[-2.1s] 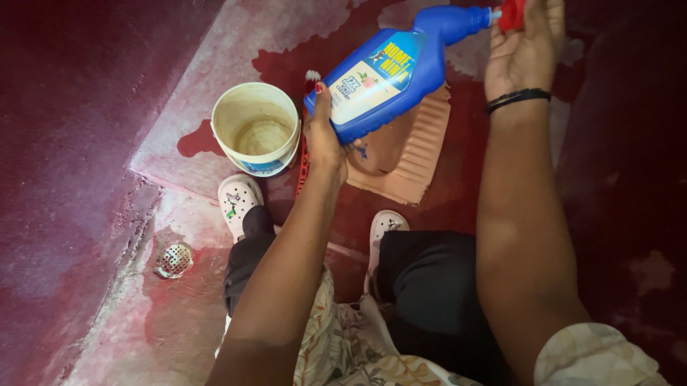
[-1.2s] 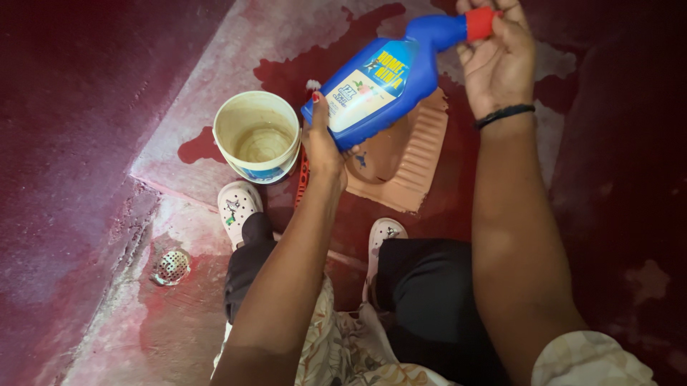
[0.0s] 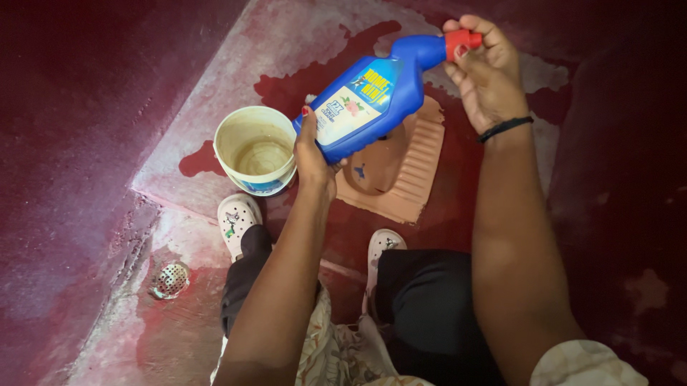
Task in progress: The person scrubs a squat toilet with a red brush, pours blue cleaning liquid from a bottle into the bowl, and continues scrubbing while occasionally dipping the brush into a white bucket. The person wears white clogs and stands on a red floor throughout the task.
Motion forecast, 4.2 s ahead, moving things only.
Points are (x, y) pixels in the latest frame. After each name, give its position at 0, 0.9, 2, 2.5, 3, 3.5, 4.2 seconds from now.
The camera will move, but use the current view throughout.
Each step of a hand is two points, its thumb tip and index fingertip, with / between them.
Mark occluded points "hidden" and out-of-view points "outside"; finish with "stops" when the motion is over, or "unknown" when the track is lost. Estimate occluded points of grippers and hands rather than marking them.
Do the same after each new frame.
right hand: (455, 43)/(462, 23) (457, 54)/(453, 40) (466, 37)/(459, 45) (457, 68)/(472, 24) (465, 55)/(476, 29) (506, 25)/(471, 15) (455, 54)/(467, 9)

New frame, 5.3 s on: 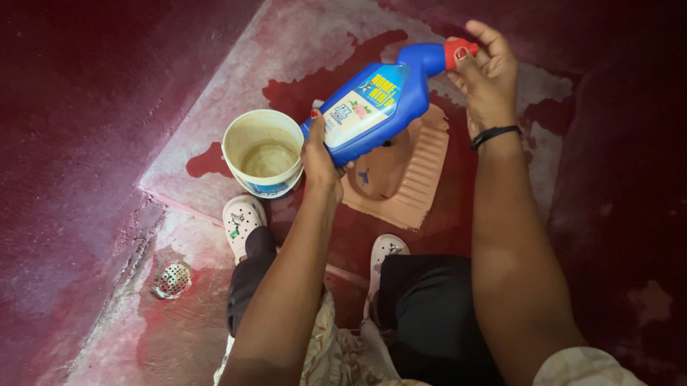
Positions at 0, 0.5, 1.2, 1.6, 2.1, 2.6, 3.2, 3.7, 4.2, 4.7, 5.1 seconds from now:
blue toilet cleaner bottle with red cap: (376, 102) (375, 101) (380, 102) (380, 102) (377, 102) (382, 107) (475, 145) (469, 202) (488, 216) (481, 217) (467, 201)
left hand: (314, 109)/(338, 117) (317, 112)/(336, 121) (325, 112)/(332, 118) (323, 111)/(332, 118) (322, 112)/(330, 118) (329, 112)/(338, 117) (348, 133)/(323, 130) (336, 134)/(308, 132) (293, 125)/(270, 123) (286, 125)/(261, 123) (231, 141)/(206, 144)
right hand: (459, 49)/(471, 27) (459, 50)/(479, 34) (464, 50)/(485, 39) (463, 48)/(483, 39) (463, 48)/(481, 40) (462, 52)/(463, 45) (499, 128)/(513, 116) (495, 177)/(506, 174) (501, 186)/(511, 183) (493, 180)/(506, 171) (388, 200)/(393, 189)

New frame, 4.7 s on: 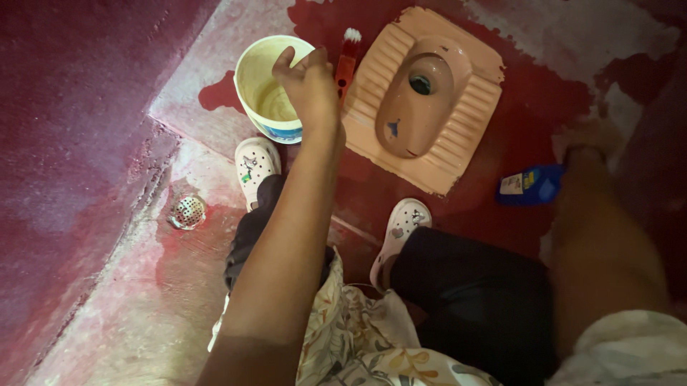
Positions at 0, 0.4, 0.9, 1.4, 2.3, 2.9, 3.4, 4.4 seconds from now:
blue toilet cleaner bottle with red cap: (534, 186) (518, 165) stops
white plastic bucket: (272, 90) (272, 90) (303, 69) (298, 55) (337, 75) (351, 86) (349, 89) (296, 77)
red toilet brush: (343, 79) (343, 79) (331, 61) (319, 6) (403, 91) (415, 98) (417, 108) (439, 76)
left hand: (323, 51)/(293, 47) (257, 67)/(230, 68) (291, 119)/(273, 122) (288, 97)/(264, 81) (350, 98)/(328, 69) (371, 109)/(359, 77) (368, 108)/(354, 78) (300, 99)/(275, 68)
right hand: (553, 143)/(570, 134) (423, 153)/(431, 140) (347, 174)/(350, 161) (404, 127)/(409, 114) (432, 195)/(436, 179) (423, 201)/(428, 180) (417, 209)/(424, 186) (432, 186)/(435, 167)

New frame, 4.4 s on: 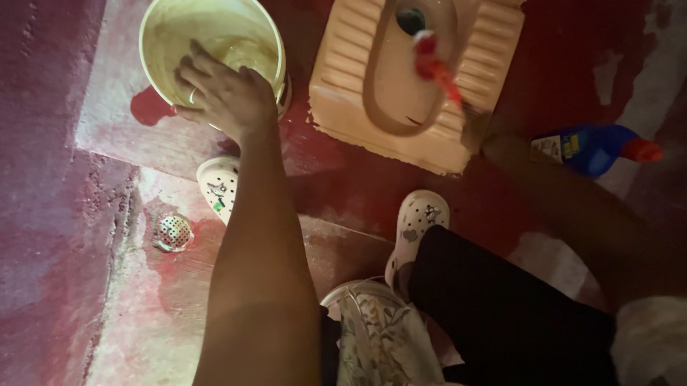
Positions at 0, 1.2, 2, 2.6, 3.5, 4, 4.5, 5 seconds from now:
red toilet brush: (449, 88) (426, 98) (419, 106) (427, 88) (445, 87) (436, 93) (411, 105) (414, 107)
left hand: (241, 72)/(184, 40) (253, 70)/(213, 60) (252, 65)/(214, 60) (253, 66)/(217, 63) (253, 68)/(219, 67) (252, 69)/(223, 73) stops
right hand: (449, 137)/(451, 107) (435, 128)/(435, 97) (436, 139)/(433, 109) (457, 129)/(458, 99) (456, 123)/(458, 93) (447, 129)/(446, 99) (431, 142)/(425, 112) (438, 145)/(432, 116)

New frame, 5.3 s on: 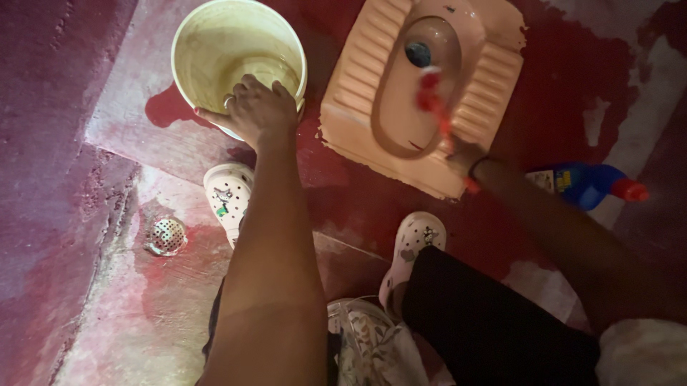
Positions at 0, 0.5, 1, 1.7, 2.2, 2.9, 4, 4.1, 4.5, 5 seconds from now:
red toilet brush: (444, 125) (466, 83) (523, 64) (512, 49) (481, 35) (469, 42) (452, 42) (478, 42) (482, 39) (506, 39)
left hand: (273, 83)/(245, 83) (273, 84)/(243, 85) (272, 82)/(242, 84) (274, 87)/(243, 88) (275, 86)/(245, 87) (280, 88)/(250, 88) (284, 91)/(258, 93) (280, 90)/(255, 88) stops
right hand: (445, 160)/(445, 132) (486, 136)/(490, 99) (489, 114)/(513, 84) (493, 90)/(515, 64) (472, 79)/(481, 37) (460, 92)/(469, 56) (460, 87)/(461, 56) (467, 87)/(472, 60) (486, 89)/(485, 51) (498, 91)/(508, 54)

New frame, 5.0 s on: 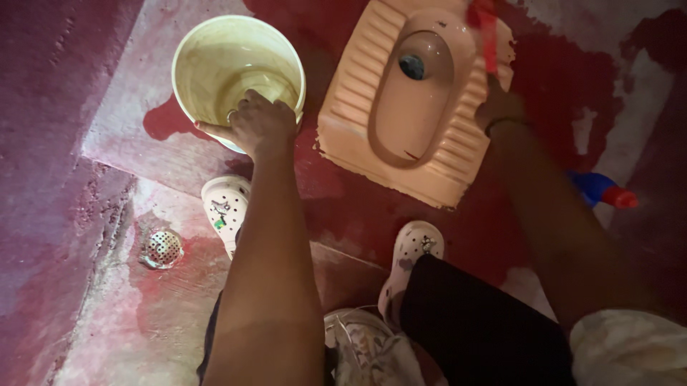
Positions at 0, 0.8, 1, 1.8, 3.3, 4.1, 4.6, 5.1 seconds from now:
red toilet brush: (491, 56) (532, 89) (490, 97) (579, 68) outside outside outside outside
left hand: (271, 101)/(249, 99) (271, 104)/(250, 105) (272, 105)/(259, 109) (365, 119)/(368, 116) (410, 185)/(387, 151) stops
right hand: (485, 104)/(493, 69) (525, 144)/(527, 119) (503, 147)/(502, 128) (627, 20)/(594, 51) outside outside outside outside

